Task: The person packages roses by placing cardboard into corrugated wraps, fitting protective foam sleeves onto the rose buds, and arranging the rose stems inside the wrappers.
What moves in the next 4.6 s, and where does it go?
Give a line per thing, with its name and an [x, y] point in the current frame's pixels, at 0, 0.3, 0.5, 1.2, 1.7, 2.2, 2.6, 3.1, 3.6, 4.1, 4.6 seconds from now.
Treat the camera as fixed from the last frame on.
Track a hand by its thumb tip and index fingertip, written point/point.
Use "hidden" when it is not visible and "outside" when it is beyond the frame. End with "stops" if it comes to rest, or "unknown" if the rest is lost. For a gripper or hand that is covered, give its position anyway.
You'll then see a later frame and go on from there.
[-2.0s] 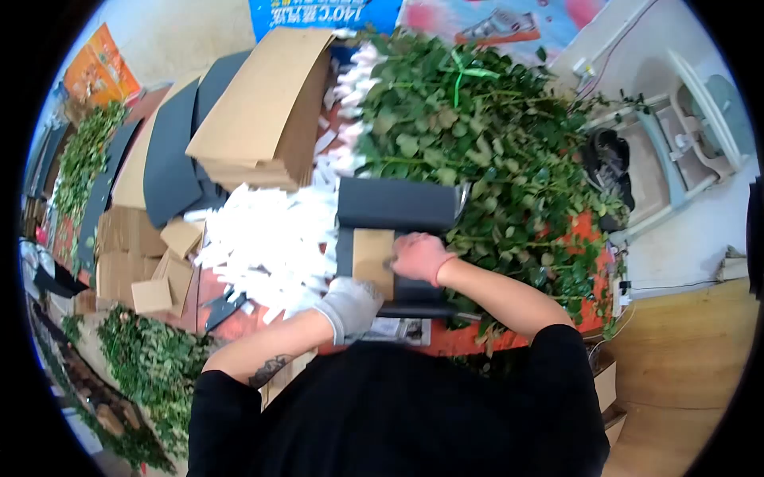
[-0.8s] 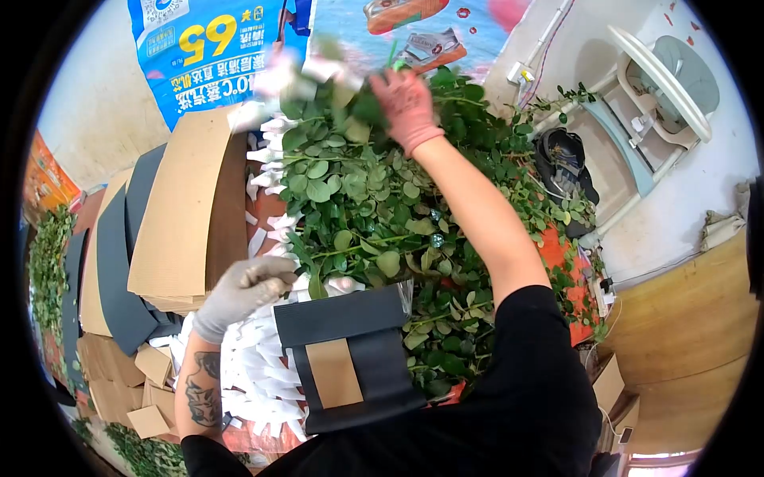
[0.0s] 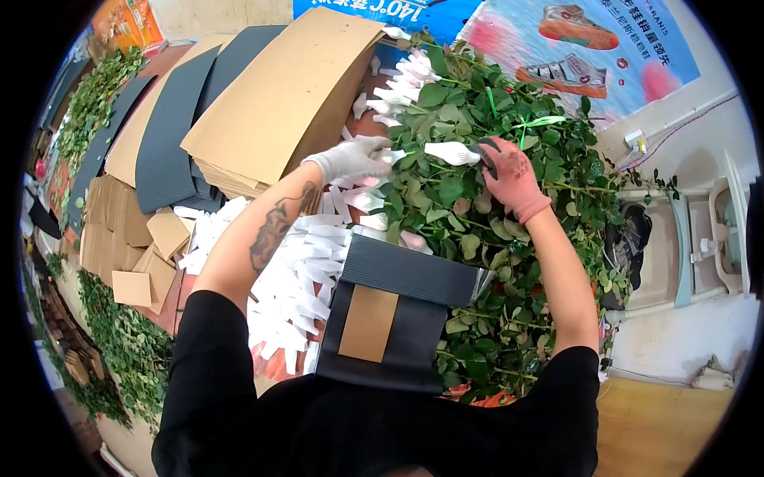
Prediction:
bunch of pink roses: [507, 167] [507, 153] [512, 128] [482, 138] [517, 131] [474, 212] [495, 224] [508, 228] [519, 198] [748, 221] [735, 333]
left hand: [390, 165]/[392, 150] [430, 136]/[430, 137] [441, 92]/[444, 108] [416, 136]/[415, 144] [398, 189]/[403, 165] [404, 170]/[409, 173] [404, 121]/[408, 113] [408, 131]/[404, 129] [464, 112]/[467, 121] [371, 68]/[387, 72] [384, 411]/[397, 365]
right hand: [483, 168]/[481, 146] [490, 149]/[486, 120] [495, 126]/[500, 96] [454, 134]/[449, 100] [495, 126]/[502, 95] [460, 197]/[456, 165] [489, 218]/[483, 189] [503, 227]/[499, 194] [507, 177]/[509, 145] unknown

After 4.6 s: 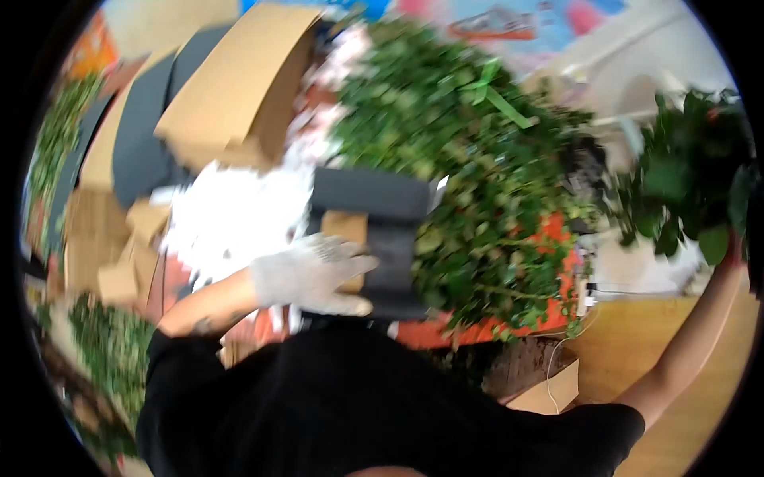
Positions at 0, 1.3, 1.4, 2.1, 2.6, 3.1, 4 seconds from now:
bunch of pink roses: [692, 167] [401, 248] [404, 248] [419, 238] [412, 230] [420, 231] [437, 234]
left hand: [361, 301]/[366, 258] [351, 304]/[344, 285] [339, 298]/[338, 282] [318, 269]/[322, 254] [323, 265]/[326, 246] [339, 255]/[349, 241] [381, 228]/[383, 225]
right hand: [668, 172]/[670, 148] [415, 269]/[402, 242] [416, 272]/[404, 243] [436, 214]/[438, 181] [395, 266]/[390, 239] [401, 249]/[399, 226] [417, 249]/[422, 226]

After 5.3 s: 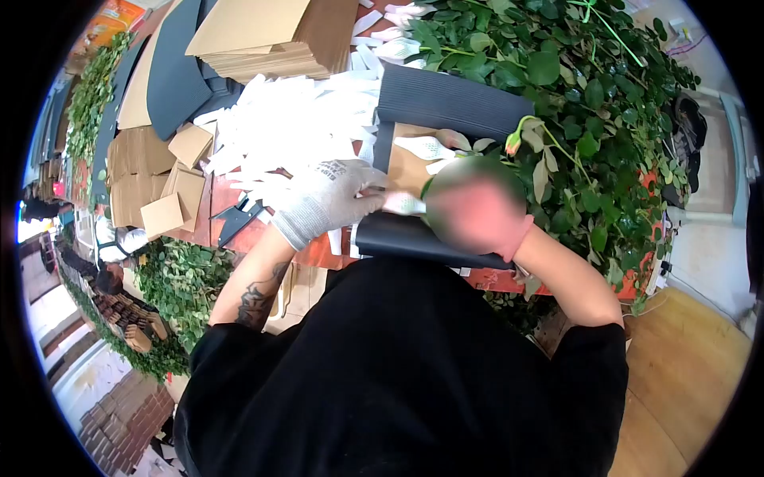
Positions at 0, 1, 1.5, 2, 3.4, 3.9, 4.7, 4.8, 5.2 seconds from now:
white foam net sleeve: hidden [389, 149] [385, 162] [387, 161] [401, 189] stops
left hand: [381, 205]/[385, 189] [401, 219]/[412, 208] [404, 217]/[431, 182] [402, 214]/[424, 192] [404, 156]/[388, 159] [391, 166]/[385, 160] [377, 211]/[379, 197] [378, 212]/[377, 204] [312, 179]/[319, 161]
right hand: [449, 211]/[441, 197] [465, 180]/[469, 155] [448, 190]/[446, 174] [474, 180]/[463, 157] [444, 209]/[435, 193] [442, 201]/[428, 185] [441, 219]/[429, 199] [445, 211]/[431, 193] [430, 223]/[420, 200]

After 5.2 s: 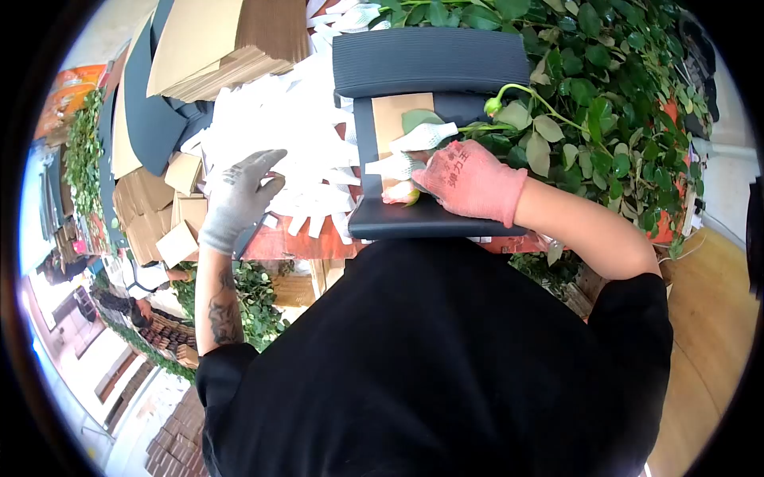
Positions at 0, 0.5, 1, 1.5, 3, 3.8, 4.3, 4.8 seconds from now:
bunch of pink roses: [483, 173] [488, 164] [491, 164] [487, 163] [489, 160] [492, 166] [505, 164] [505, 164]
bent-stem rose with small yellow-green bud: [583, 129] [583, 129] [583, 129] [583, 129] [583, 129] [583, 129] [603, 157] [711, 161]
white foam net sleeve: [424, 137] [424, 137] [424, 137] [424, 137] [404, 136] hidden hidden hidden
left hand: [293, 182]/[297, 161] [390, 233]/[390, 208] [366, 185]/[366, 171] [373, 133]/[361, 141] [393, 199]/[385, 193] [310, 149]/[317, 134] [397, 186]/[402, 149] [404, 188]/[407, 158]
right hand: [431, 198]/[414, 176] [439, 180]/[431, 158] [441, 175]/[420, 150] [443, 178]/[422, 156] [441, 147]/[436, 127] [442, 154]/[427, 136] [514, 120]/[510, 80] [738, 191]/[746, 176]

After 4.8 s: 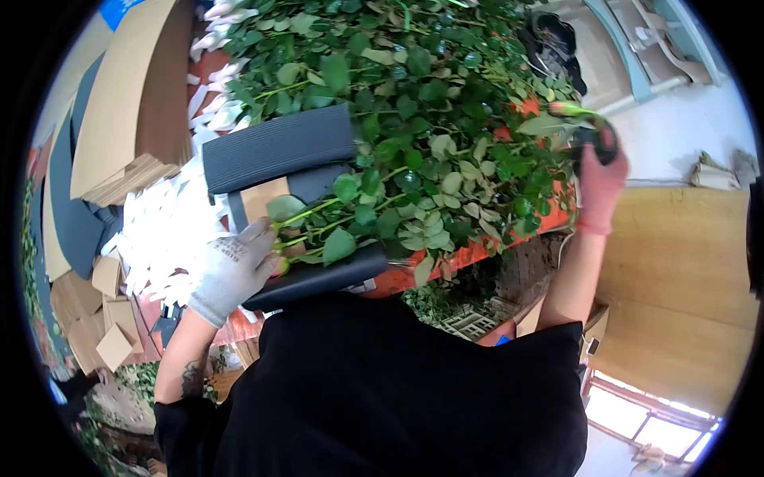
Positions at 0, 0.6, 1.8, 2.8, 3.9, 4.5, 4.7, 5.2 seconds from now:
bent-stem rose with small yellow-green bud: [561, 131] [627, 281] hidden hidden hidden hidden hidden hidden
single leafy pink rose: hidden hidden [374, 101] [369, 144] [349, 184] stops
white foam net sleeve: hidden hidden hidden [252, 185] [250, 212] stops
left hand: [273, 260]/[270, 235] [276, 259]/[275, 233] [277, 260]/[269, 234] [273, 264]/[264, 243] [245, 226]/[244, 216] [246, 217]/[241, 212] [245, 216]/[241, 211] [229, 224]/[230, 222]
right hand: [590, 140]/[597, 121] [670, 314]/[670, 316] [364, 113]/[356, 104] [416, 158]/[399, 141] [301, 202]/[284, 190] [300, 199]/[283, 187] stops

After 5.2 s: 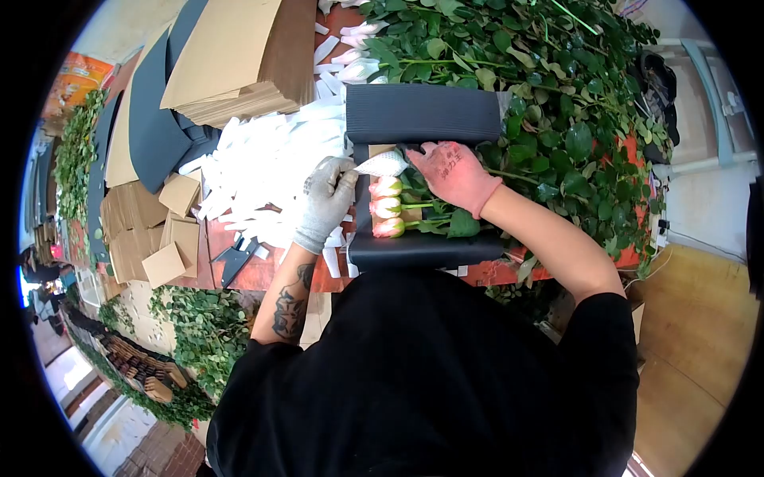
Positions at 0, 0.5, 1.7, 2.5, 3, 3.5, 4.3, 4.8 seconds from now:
left hand: [354, 173]/[354, 171] [291, 174]/[291, 159] [399, 208]/[395, 163] stops
right hand: [428, 165]/[415, 153] [431, 168]/[417, 153] [468, 22]/[459, 20] [468, 27]/[456, 20] outside unknown

